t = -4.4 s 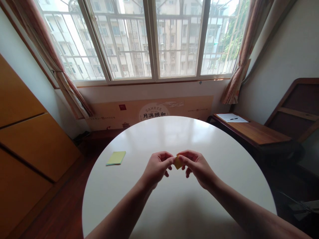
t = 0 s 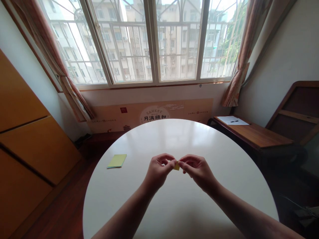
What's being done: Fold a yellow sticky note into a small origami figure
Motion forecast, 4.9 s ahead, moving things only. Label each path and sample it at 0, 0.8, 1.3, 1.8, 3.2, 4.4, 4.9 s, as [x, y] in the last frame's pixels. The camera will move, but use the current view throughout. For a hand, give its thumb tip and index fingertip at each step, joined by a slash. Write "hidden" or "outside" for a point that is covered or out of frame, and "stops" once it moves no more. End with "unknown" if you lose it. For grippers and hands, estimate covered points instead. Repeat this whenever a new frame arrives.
folded yellow sticky note: [176, 165] [177, 160] [180, 165] [182, 160] [179, 158] [179, 162] [179, 162]
left hand: [176, 161]/[176, 164] [174, 157]/[175, 161] [178, 163]/[178, 166] [176, 159]/[176, 161] [175, 159]/[176, 156] [177, 162]/[178, 162] [176, 161]/[177, 161]
right hand: [178, 164]/[178, 165] [181, 158]/[181, 162] [180, 159]/[180, 163] [184, 155]/[183, 156] [183, 159]/[183, 154] [181, 161]/[182, 160] [182, 160]/[182, 157]

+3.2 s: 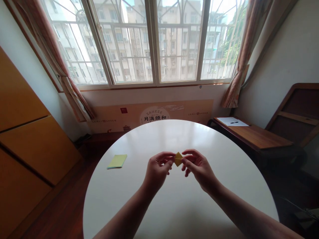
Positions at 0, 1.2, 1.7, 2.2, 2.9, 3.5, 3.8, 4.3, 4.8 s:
folded yellow sticky note: [178, 159] [179, 163] [179, 163] [179, 163] [179, 163] [177, 165] [176, 165] [178, 163] [178, 161]
left hand: [174, 160]/[176, 157] [176, 163]/[177, 163] [176, 162]/[177, 162] [176, 161]/[178, 158] [175, 163]/[177, 162] [173, 165]/[176, 163] [176, 163]/[176, 158] [175, 156]/[176, 160] [179, 161]/[179, 164]
right hand: [182, 160]/[182, 155] [181, 162]/[182, 161] [181, 161]/[182, 157] [181, 159]/[182, 156] [182, 158]/[181, 157] [180, 162]/[178, 163] [179, 165]/[178, 163] [180, 163]/[182, 162] [180, 163]/[182, 162]

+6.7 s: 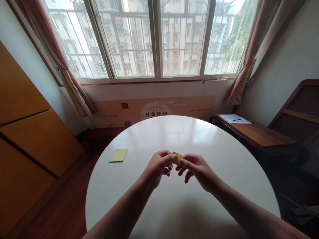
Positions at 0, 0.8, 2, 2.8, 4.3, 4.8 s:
left hand: [178, 157]/[173, 161] [179, 159]/[177, 163] [179, 160]/[176, 163] [177, 157]/[174, 161] [182, 157]/[182, 161] [182, 158]/[180, 162]
right hand: [179, 161]/[177, 166] [179, 163]/[180, 169] [178, 164]/[178, 169] [177, 166]/[179, 169] [181, 158]/[185, 164] [181, 160]/[183, 166]

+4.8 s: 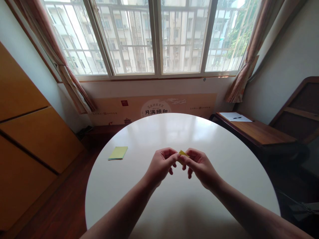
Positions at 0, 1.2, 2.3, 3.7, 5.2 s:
left hand: [182, 155]/[180, 160] [180, 158]/[181, 162] [176, 153]/[174, 157] [179, 156]/[177, 160] [178, 154]/[179, 156]
right hand: [180, 157]/[183, 163] [182, 159]/[182, 161] [185, 152]/[181, 158] [177, 161]/[177, 164] [182, 157]/[183, 160]

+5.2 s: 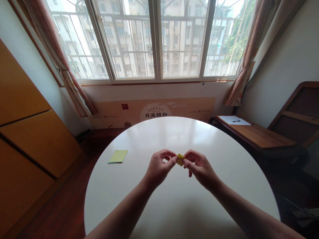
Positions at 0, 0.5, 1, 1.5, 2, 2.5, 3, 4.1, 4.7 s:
left hand: [178, 158]/[178, 159] [180, 165]/[180, 168] [174, 158]/[174, 162] [177, 161]/[178, 164] [177, 160]/[178, 161] [177, 154]/[177, 151] [177, 157]/[177, 155] [181, 162]/[184, 160] [179, 165]/[180, 167]
right hand: [182, 161]/[183, 164] [183, 165]/[183, 167] [188, 162]/[186, 164] [177, 163]/[180, 168] [178, 162]/[182, 168] [185, 154]/[186, 158] [181, 158]/[181, 161] stops

